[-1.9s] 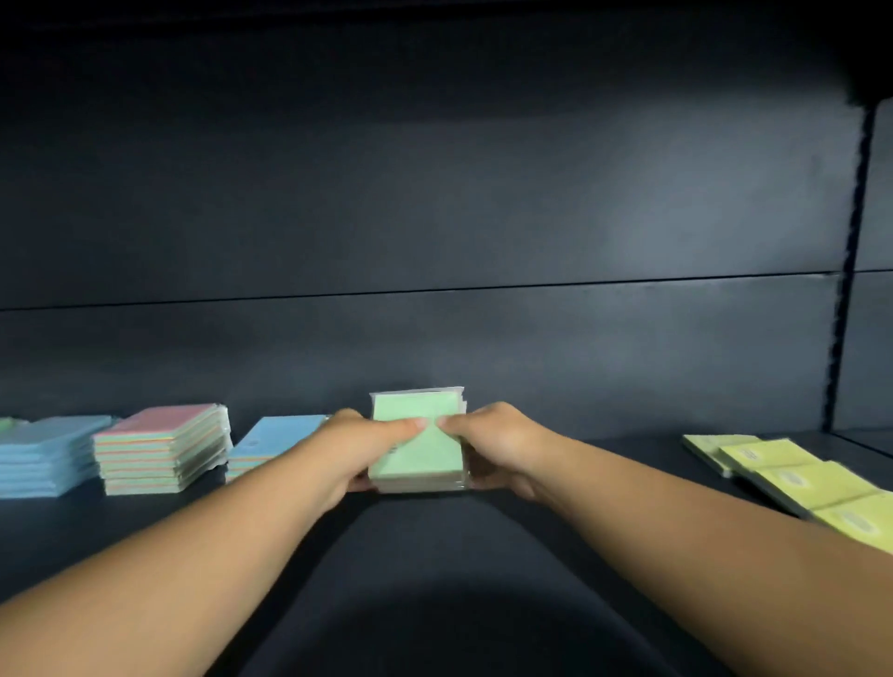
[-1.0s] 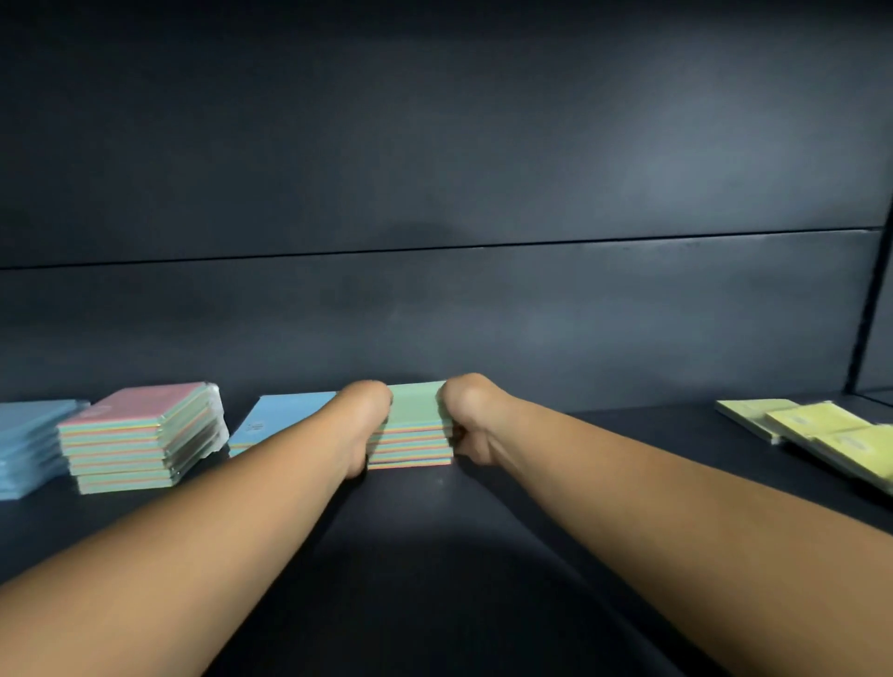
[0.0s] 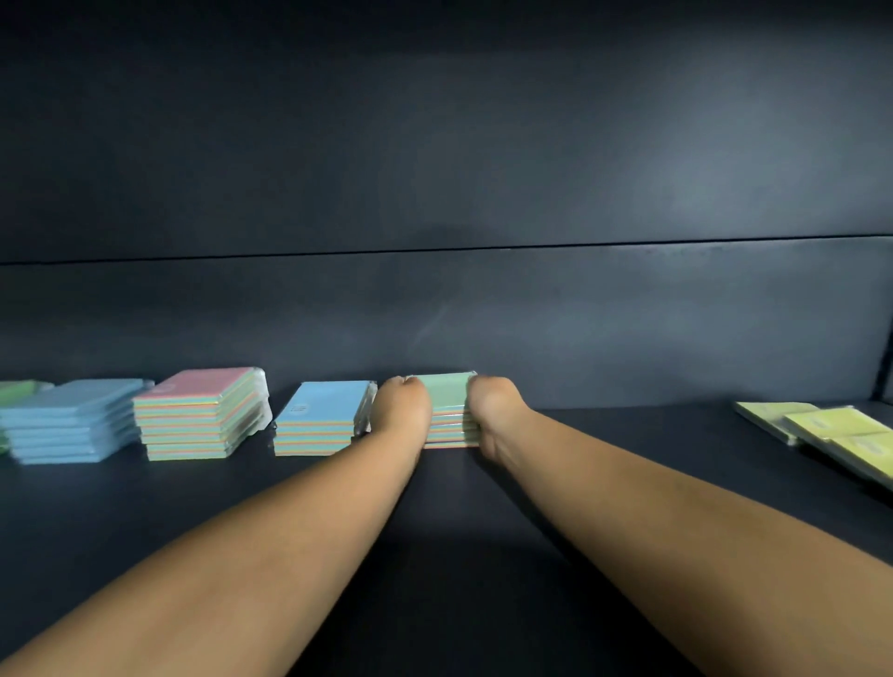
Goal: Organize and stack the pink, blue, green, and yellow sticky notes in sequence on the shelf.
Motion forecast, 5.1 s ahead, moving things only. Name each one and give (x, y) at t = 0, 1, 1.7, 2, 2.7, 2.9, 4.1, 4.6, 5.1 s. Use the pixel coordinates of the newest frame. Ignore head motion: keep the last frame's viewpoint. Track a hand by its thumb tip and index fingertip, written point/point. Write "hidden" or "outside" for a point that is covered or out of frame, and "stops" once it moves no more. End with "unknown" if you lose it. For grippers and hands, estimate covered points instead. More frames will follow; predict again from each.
stack of green sticky notes: (446, 408) (476, 416) stops
yellow sticky note pack: outside outside outside outside outside (837, 437) (803, 473) (771, 423) (776, 440)
yellow sticky note pack: (871, 452) (871, 452) (871, 452) (871, 452) (871, 452) (871, 452) outside (882, 403) (808, 386)
left hand: (403, 382)/(406, 388) outside outside outside outside (864, 383)/(884, 370) outside/(851, 416) (841, 392)/(816, 371) (839, 376)/(819, 364)
right hand: (468, 389)/(447, 395) outside outside outside outside outside outside outside outside/(856, 323)

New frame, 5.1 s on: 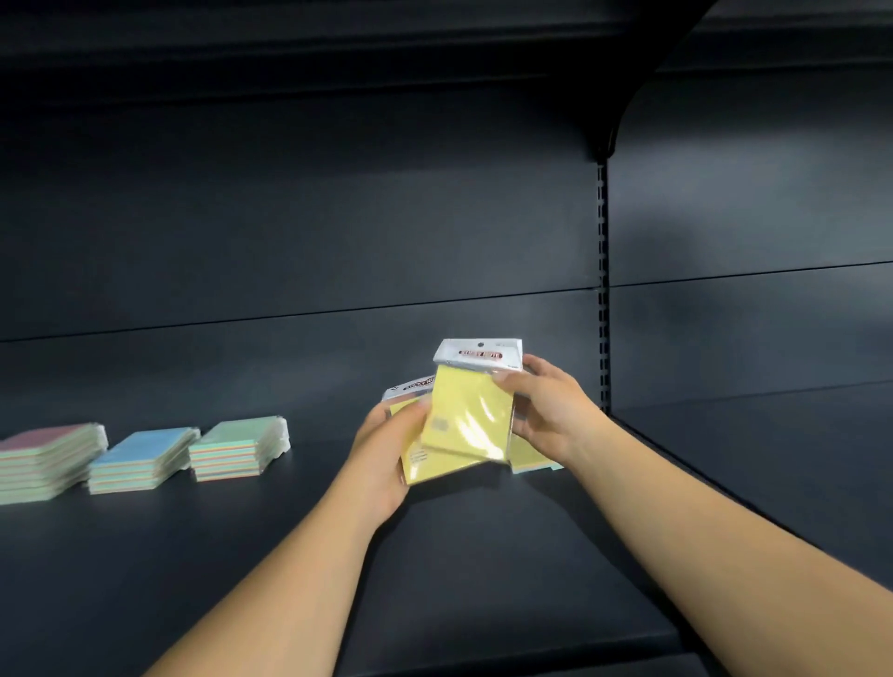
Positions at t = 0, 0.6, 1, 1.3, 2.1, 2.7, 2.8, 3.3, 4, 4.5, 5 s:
yellow sticky note pack: (423, 447) hidden hidden hidden hidden hidden hidden (430, 429) hidden hidden hidden
yellow sticky note pack: (472, 406) (460, 435) (457, 458) (444, 442) (427, 428) (426, 430) (428, 430) (437, 429) (432, 419) hidden hidden
yellow sticky note pack: (530, 454) (530, 454) (530, 454) (530, 454) (521, 381) (485, 429) (487, 428) (494, 425) (489, 419) (453, 459) (440, 447)
left hand: (433, 399)/(431, 391) (440, 410)/(449, 391) (450, 465)/(449, 420) (433, 444)/(438, 422) (418, 422)/(411, 401) (462, 440)/(434, 395) (463, 443)/(436, 396) (468, 446)/(444, 397) (466, 440)/(447, 390) (463, 468)/(443, 415) (449, 446)/(430, 416)
right hand: (488, 384)/(498, 359) (472, 393)/(467, 394) (471, 423)/(471, 423) (528, 383)/(529, 399) (524, 381)/(528, 363) (477, 417)/(485, 380) (478, 418)/(485, 367) (504, 377)/(528, 329) (495, 369)/(483, 375) (460, 408)/(452, 423) (518, 386)/(531, 418)

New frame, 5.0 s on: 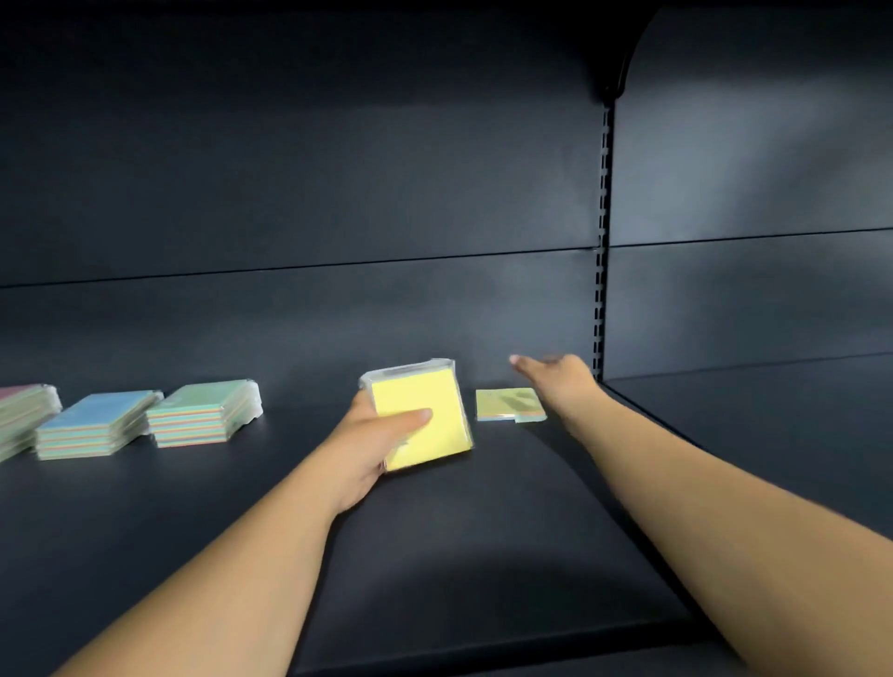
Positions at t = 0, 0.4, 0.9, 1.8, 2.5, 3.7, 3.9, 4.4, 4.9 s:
yellow sticky note pack: (421, 415) (416, 412) (366, 409) (421, 434) (397, 399) hidden hidden hidden hidden
yellow sticky note pack: (508, 405) (497, 402) (464, 419) (453, 374) (456, 388) (414, 422) (413, 422) (327, 361) (268, 390)
left hand: (431, 414)/(412, 381) (423, 405)/(405, 381) (374, 400)/(354, 390) (438, 393)/(430, 398) (438, 412)/(408, 359) (407, 434)/(385, 408) (401, 437)/(394, 421) (337, 377)/(324, 376) (294, 407)/(284, 414)
right hand: (508, 351)/(521, 385) (487, 406)/(533, 399) (476, 422)/(480, 384) (455, 356)/(456, 334) (467, 330)/(435, 359) (427, 392)/(405, 412) (432, 422)/(409, 416) (374, 364)/(368, 372) (331, 394)/(338, 414)

